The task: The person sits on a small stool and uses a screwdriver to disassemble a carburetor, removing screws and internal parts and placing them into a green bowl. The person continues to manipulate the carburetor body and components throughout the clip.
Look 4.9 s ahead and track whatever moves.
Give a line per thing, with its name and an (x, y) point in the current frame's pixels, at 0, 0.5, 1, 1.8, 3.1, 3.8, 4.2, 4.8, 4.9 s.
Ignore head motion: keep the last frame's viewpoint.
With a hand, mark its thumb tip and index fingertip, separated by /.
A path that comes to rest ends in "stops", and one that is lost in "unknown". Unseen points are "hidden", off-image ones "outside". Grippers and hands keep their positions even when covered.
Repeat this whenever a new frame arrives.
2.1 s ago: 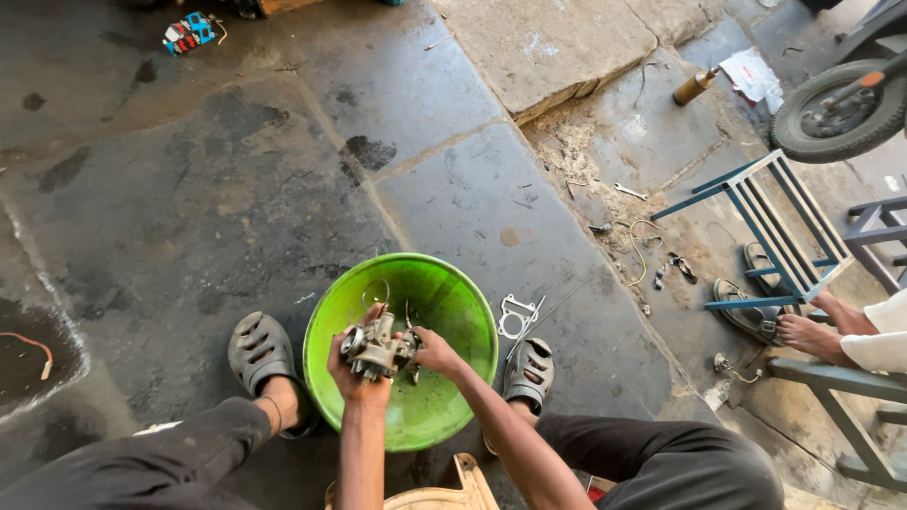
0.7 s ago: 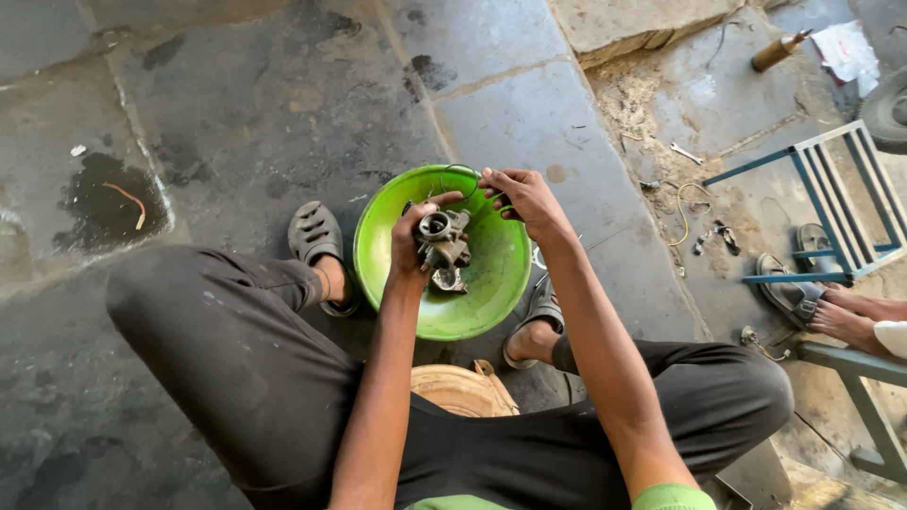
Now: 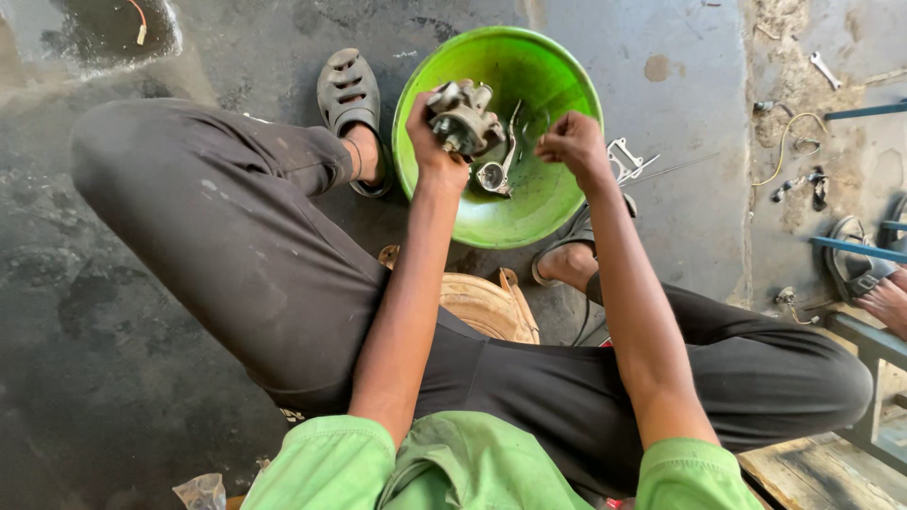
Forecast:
thin black rubber O-ring: (536, 142) (495, 180) stops
right hand: (541, 133)/(547, 133) (512, 180)/(511, 177) (517, 180)/(516, 179) (517, 177)/(516, 176) (510, 180)/(510, 178) (517, 172)/(515, 170) (517, 174)/(519, 170) (512, 177)/(512, 174) (511, 178)/(511, 174)

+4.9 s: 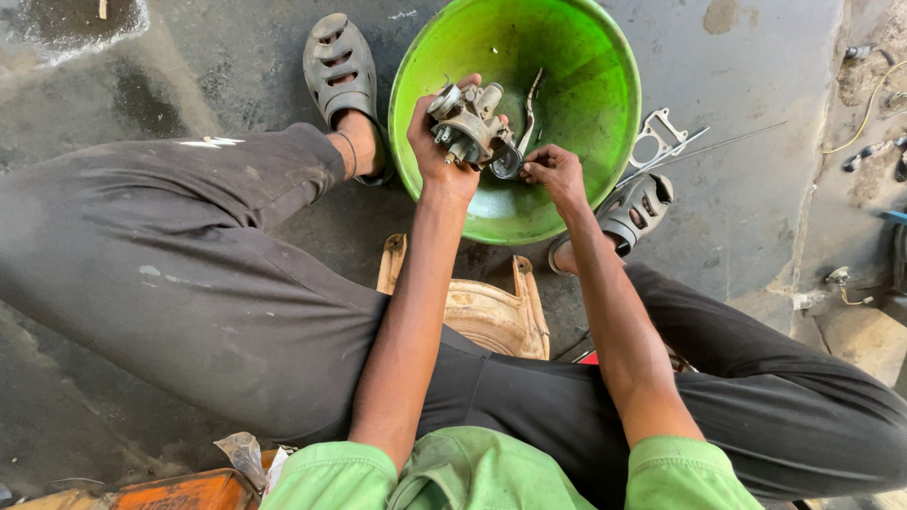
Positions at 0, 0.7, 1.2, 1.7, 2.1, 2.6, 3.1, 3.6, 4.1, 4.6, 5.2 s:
right hand: (528, 164)/(528, 159) (531, 162)/(529, 158) (527, 166)/(527, 157) (520, 169)/(527, 164) (500, 183)/(511, 148) (493, 186)/(501, 150) (487, 201)/(493, 160) (485, 200)/(496, 158) (497, 180)/(512, 170) (495, 182)/(503, 176) (492, 179)/(497, 179)

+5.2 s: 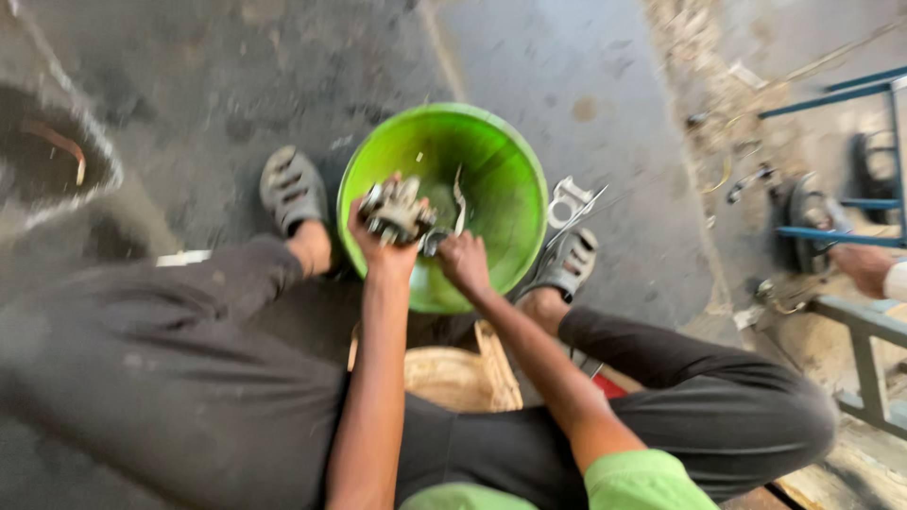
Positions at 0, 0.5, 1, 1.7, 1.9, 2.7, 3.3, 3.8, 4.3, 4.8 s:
metal carburetor body: (395, 213) (393, 210) (395, 210) (396, 212) (395, 210) (394, 209) (394, 210) (371, 214) (397, 206) (384, 204)
left hand: (358, 195)/(389, 180) (357, 193)/(389, 174) (358, 193)/(390, 174) (360, 192)/(392, 174) (360, 192)/(392, 175) (358, 192)/(389, 173) (355, 194)/(383, 176) (338, 198)/(375, 182) (359, 189)/(394, 170) (349, 189)/(377, 170)
right hand: (437, 256)/(442, 255) (443, 255)/(440, 231) (443, 260)/(438, 229) (460, 244)/(455, 231) (460, 244)/(456, 235) (455, 241)/(456, 236) (451, 238)/(449, 225) (441, 264)/(428, 233) (451, 250)/(446, 212) (440, 257)/(435, 224)

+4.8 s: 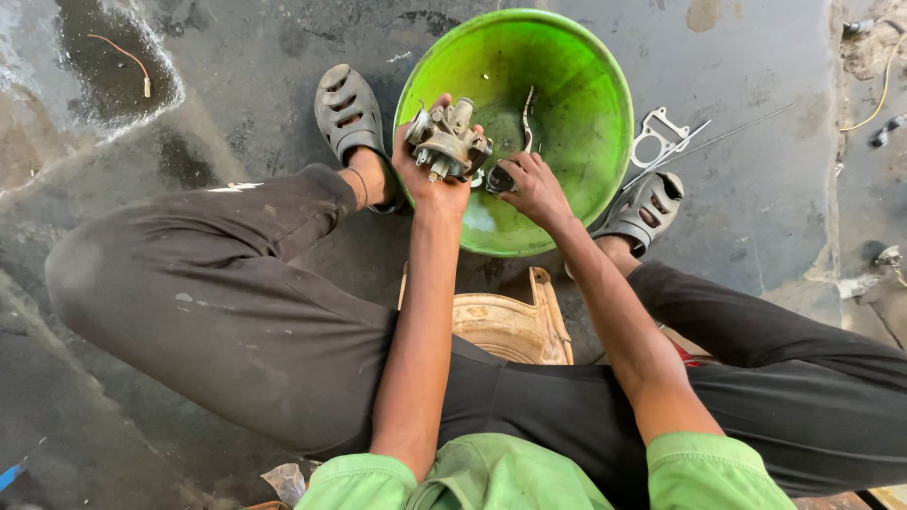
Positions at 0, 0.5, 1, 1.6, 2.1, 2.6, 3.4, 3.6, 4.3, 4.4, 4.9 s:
right hand: (501, 198)/(499, 161) (502, 195)/(499, 165) (505, 197)/(506, 189) (505, 191)/(504, 172) (505, 185)/(502, 168) (522, 181)/(520, 167) (520, 176)/(517, 167) (516, 177)/(520, 169) (521, 171)/(524, 167) (524, 170)/(525, 166) (520, 177)/(523, 174)

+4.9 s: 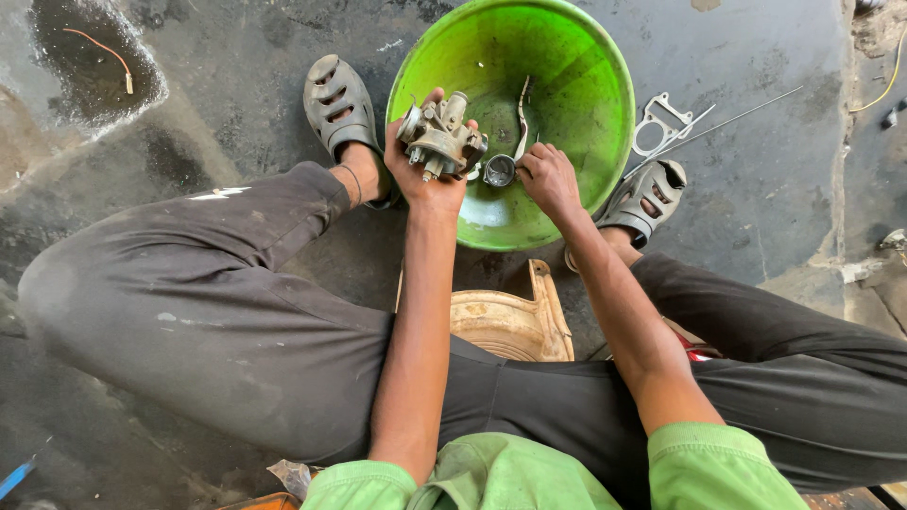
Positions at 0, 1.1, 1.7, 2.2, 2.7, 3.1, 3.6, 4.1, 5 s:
right hand: (518, 170)/(522, 167) (514, 172)/(507, 163) (502, 182)/(494, 155) (491, 181)/(485, 161) (512, 202)/(480, 166) (512, 200)/(484, 166) (528, 196)/(502, 157) (539, 189)/(521, 149) (571, 165)/(581, 124)

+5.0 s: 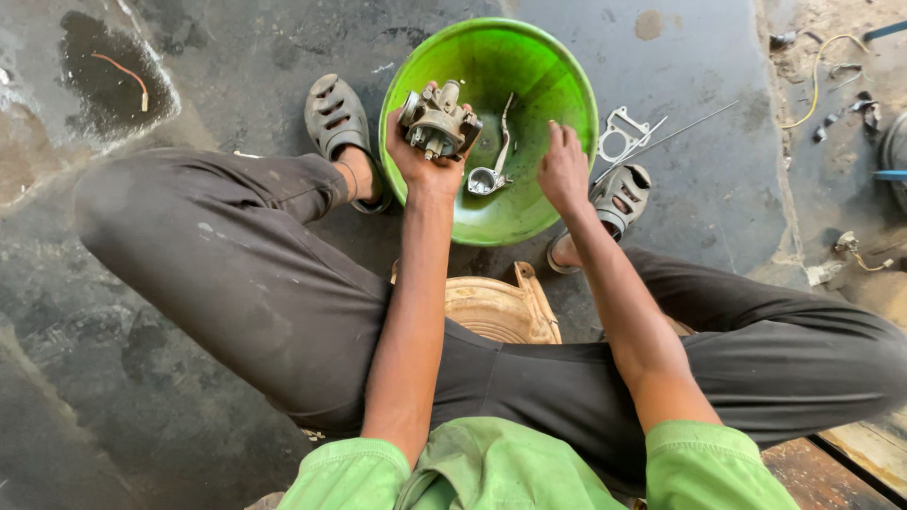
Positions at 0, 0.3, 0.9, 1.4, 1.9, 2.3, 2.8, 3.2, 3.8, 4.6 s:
metal carburetor body: (438, 122) (449, 122) (454, 123) (464, 118) (459, 115) (462, 116) (486, 113) (532, 116) (506, 118) (537, 119)
red-handled screwdriver: hidden hidden hidden hidden hidden hidden (649, 142) (775, 124) (645, 193) (584, 257)
left hand: (398, 106)/(426, 84) (411, 104)/(442, 86) (425, 101)/(450, 89) (430, 94)/(453, 87) (424, 95)/(442, 90) (429, 93)/(447, 87) (449, 81)/(471, 79) (508, 83)/(534, 76) (485, 77)/(513, 75) (522, 74)/(552, 75)
right hand: (547, 160)/(553, 122) (602, 121)/(617, 109) (594, 159)/(599, 162) (568, 168)/(570, 168) (563, 164)/(563, 166) (570, 168)/(576, 173) (639, 139)/(647, 152) (781, 174)/(758, 168) (663, 241)/(645, 221) (592, 289)/(575, 267)

